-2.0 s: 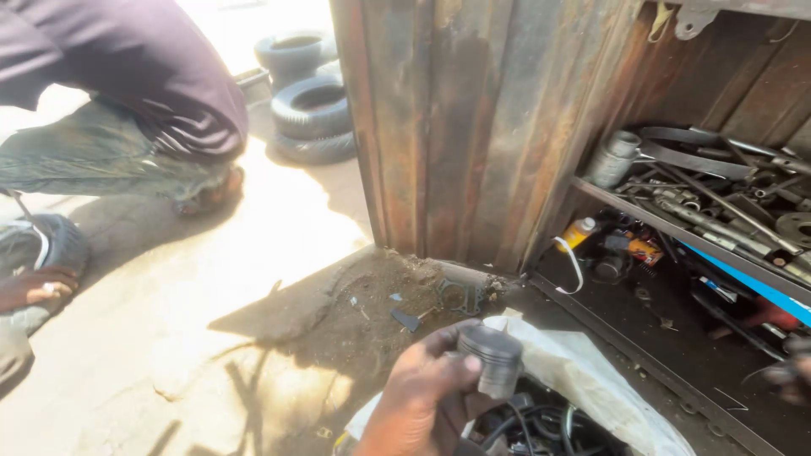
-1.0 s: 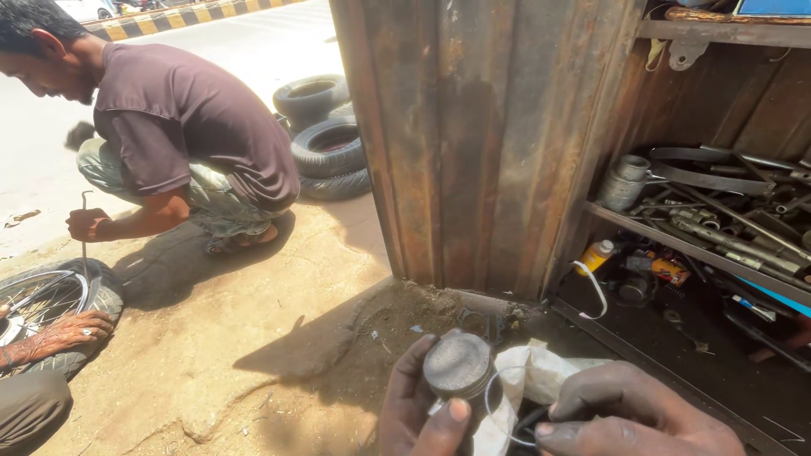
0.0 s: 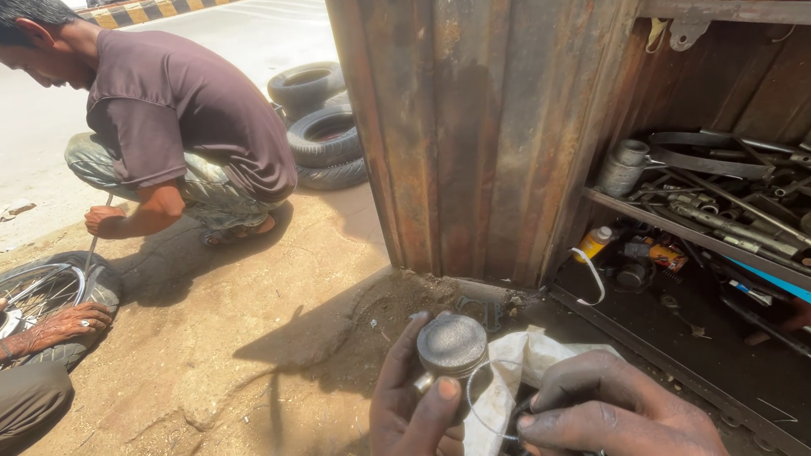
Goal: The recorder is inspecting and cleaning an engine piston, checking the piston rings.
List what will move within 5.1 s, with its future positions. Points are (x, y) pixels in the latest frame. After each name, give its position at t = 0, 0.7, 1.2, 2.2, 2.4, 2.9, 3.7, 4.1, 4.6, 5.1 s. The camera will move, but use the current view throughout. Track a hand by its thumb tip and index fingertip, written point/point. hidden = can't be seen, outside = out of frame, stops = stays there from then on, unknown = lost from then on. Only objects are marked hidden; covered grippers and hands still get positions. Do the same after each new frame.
grey metal engine piston: (451, 350) (456, 342) (452, 350) (449, 349) (448, 349) (447, 358) (454, 394) (460, 393) (457, 417) (461, 425)
thin metal piston ring: (503, 399) (498, 390) (494, 397) (486, 404) (484, 406) (490, 416) outside outside outside outside
left hand: (448, 378)/(423, 314) (440, 369)/(421, 307) (485, 393)/(413, 304) (481, 381)/(415, 309) (478, 377)/(416, 310) (475, 381)/(417, 312) (479, 406)/(413, 352) (494, 417)/(413, 349) (474, 428)/(429, 363) (489, 435)/(458, 369)
right hand: (537, 450)/(532, 436) (526, 433)/(528, 419) (526, 446)/(525, 425) outside/(519, 434) outside/(520, 435) outside/(524, 453) outside (606, 454)/(591, 440) unknown

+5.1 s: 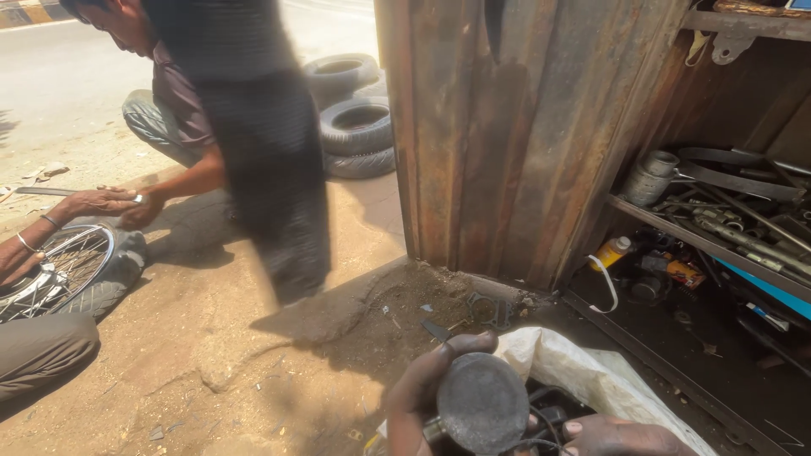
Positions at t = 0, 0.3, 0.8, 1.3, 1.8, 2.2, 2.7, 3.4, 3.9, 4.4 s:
grey metal engine piston: (483, 403) (487, 405) (493, 387) (504, 388) (518, 406) (518, 412) (516, 410) (522, 421) (505, 419) (501, 404)
thin metal piston ring: (530, 448) (543, 444) (551, 433) (564, 439) (562, 431) (550, 425) (537, 410) (531, 416) hidden hidden
left hand: (510, 415)/(484, 351) (495, 418)/(458, 350) (531, 413)/(448, 337) (543, 418)/(470, 327) (531, 443)/(493, 329) (533, 455)/(499, 336) (541, 444)/(499, 342) (540, 455)/(503, 339) outside/(477, 328) (473, 397)/(480, 328)
right hand: outside (580, 434)/(579, 436) (564, 416)/(546, 403) (624, 448)/(583, 407) outside outside/(595, 444) outside/(566, 431) outside/(580, 443) outside/(540, 417) (539, 422)/(524, 378)

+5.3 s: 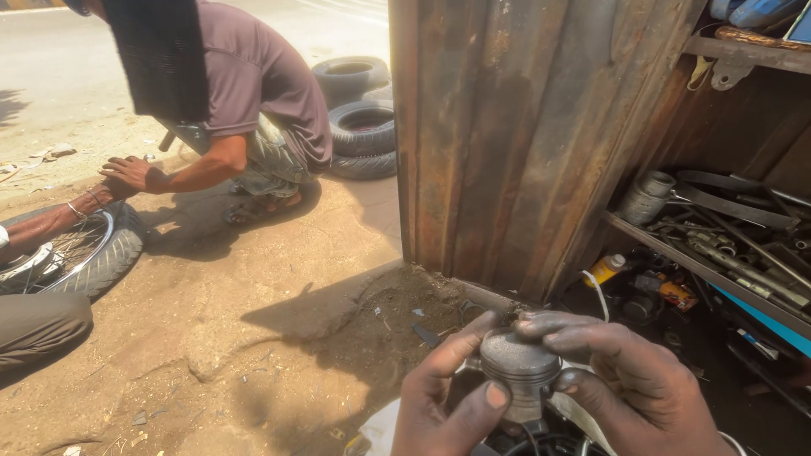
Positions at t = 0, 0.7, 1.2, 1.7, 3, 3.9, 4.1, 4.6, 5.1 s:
grey metal engine piston: (520, 370) (505, 378) (495, 378) (493, 381) (517, 351) (532, 352) (534, 355) (523, 347) (526, 363)
left hand: (497, 390)/(491, 327) (478, 383)/(477, 317) (451, 359)/(499, 341) (469, 349)/(510, 346) (498, 314)/(527, 326) (523, 344)/(543, 331) (524, 362)/(520, 311) (511, 351)/(524, 310) (509, 368)/(537, 341)
right hand: (561, 378)/(545, 343) (537, 395)/(533, 355) (536, 390)/(516, 359) (530, 390)/(528, 370) (549, 374)/(552, 340) (558, 390)/(571, 364) (557, 399)/(577, 371) (556, 388)/(570, 356) (567, 412)/(568, 389)

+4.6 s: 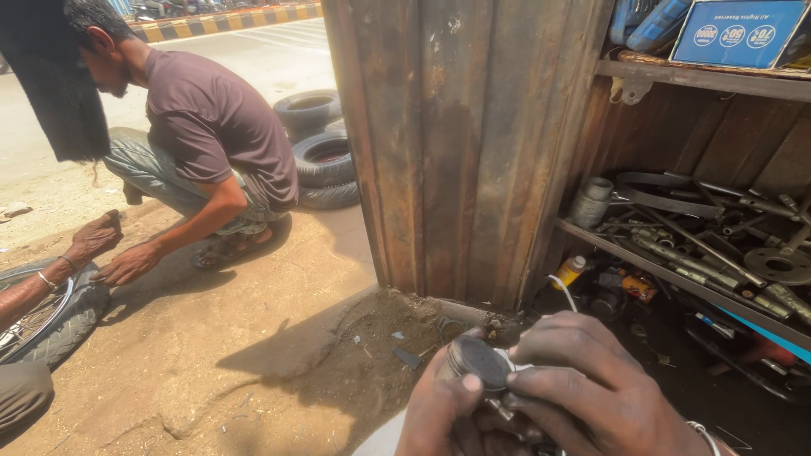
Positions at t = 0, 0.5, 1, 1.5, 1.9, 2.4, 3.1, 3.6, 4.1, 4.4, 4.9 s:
grey metal engine piston: (476, 370) (483, 384) (483, 389) (490, 386) (486, 383) (490, 385) (493, 390) (487, 389) (479, 384) stops
left hand: (465, 376)/(481, 330) (470, 390)/(497, 359) (488, 421)/(511, 381) (486, 395)/(519, 370) (474, 392)/(511, 370) (476, 402)/(507, 368) (480, 409)/(509, 371) (472, 405)/(508, 377) stops
right hand: (507, 407)/(514, 376) (516, 430)/(516, 407) (512, 443)/(523, 419) (522, 441)/(528, 409) (524, 436)/(527, 403) (521, 440)/(532, 410) (528, 447)/(541, 412) (522, 438)/(541, 399) (514, 432)/(519, 401) (509, 426)/(518, 407) (521, 441)/(523, 414)

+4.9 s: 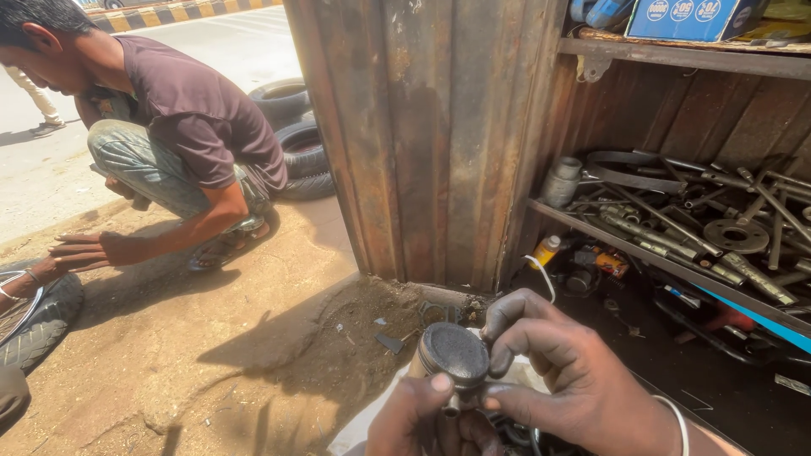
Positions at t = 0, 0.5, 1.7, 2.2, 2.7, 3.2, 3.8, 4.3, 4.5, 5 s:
grey metal engine piston: (451, 360) (452, 358) (475, 370) (476, 352) (463, 344) (444, 361) (441, 369) (447, 365) stops
left hand: (438, 379)/(477, 352) (439, 379)/(480, 350) (447, 360)/(499, 352) (459, 374)/(484, 349) unknown
right hand: (489, 409)/(491, 383) (496, 408)/(494, 385) (501, 393)/(459, 339) (491, 390)/(470, 311) (510, 357)/(488, 327) (471, 356)/(482, 337) (459, 384)/(468, 355) (457, 371)/(466, 330) (459, 383)/(459, 338) (450, 393)/(460, 336)

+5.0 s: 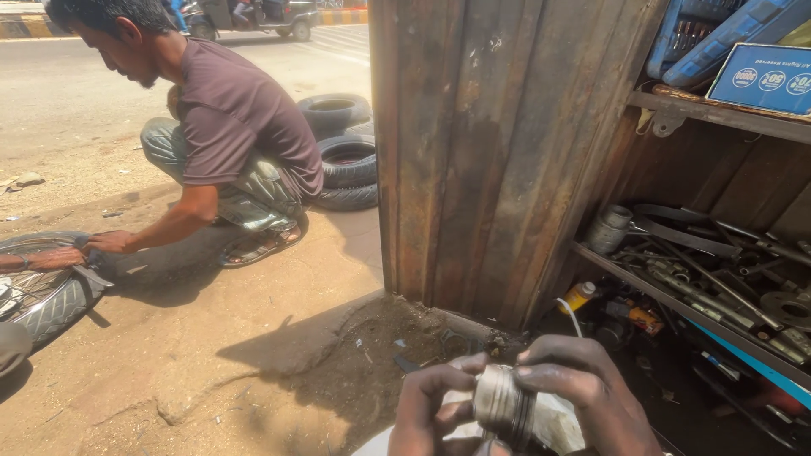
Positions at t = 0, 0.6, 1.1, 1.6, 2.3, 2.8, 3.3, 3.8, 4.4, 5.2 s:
grey metal engine piston: (504, 402) (495, 424) (505, 420) (507, 403) (505, 405) (504, 391) (516, 418) (513, 402) (593, 428) outside
left hand: (515, 432)/(473, 382) (502, 430)/(479, 376) (508, 439)/(484, 368) (506, 427)/(479, 366) (509, 424)/(478, 363) (499, 411)/(476, 354) (489, 429)/(491, 380) (500, 382)/(503, 360) outside/(587, 391) outside
right hand: (508, 432)/(525, 374) (521, 443)/(507, 395) (530, 445)/(510, 381) (538, 436)/(501, 354) (526, 434)/(513, 358) (537, 436)/(499, 350) (534, 444)/(510, 369) (526, 431)/(527, 367) outside/(611, 391) outside

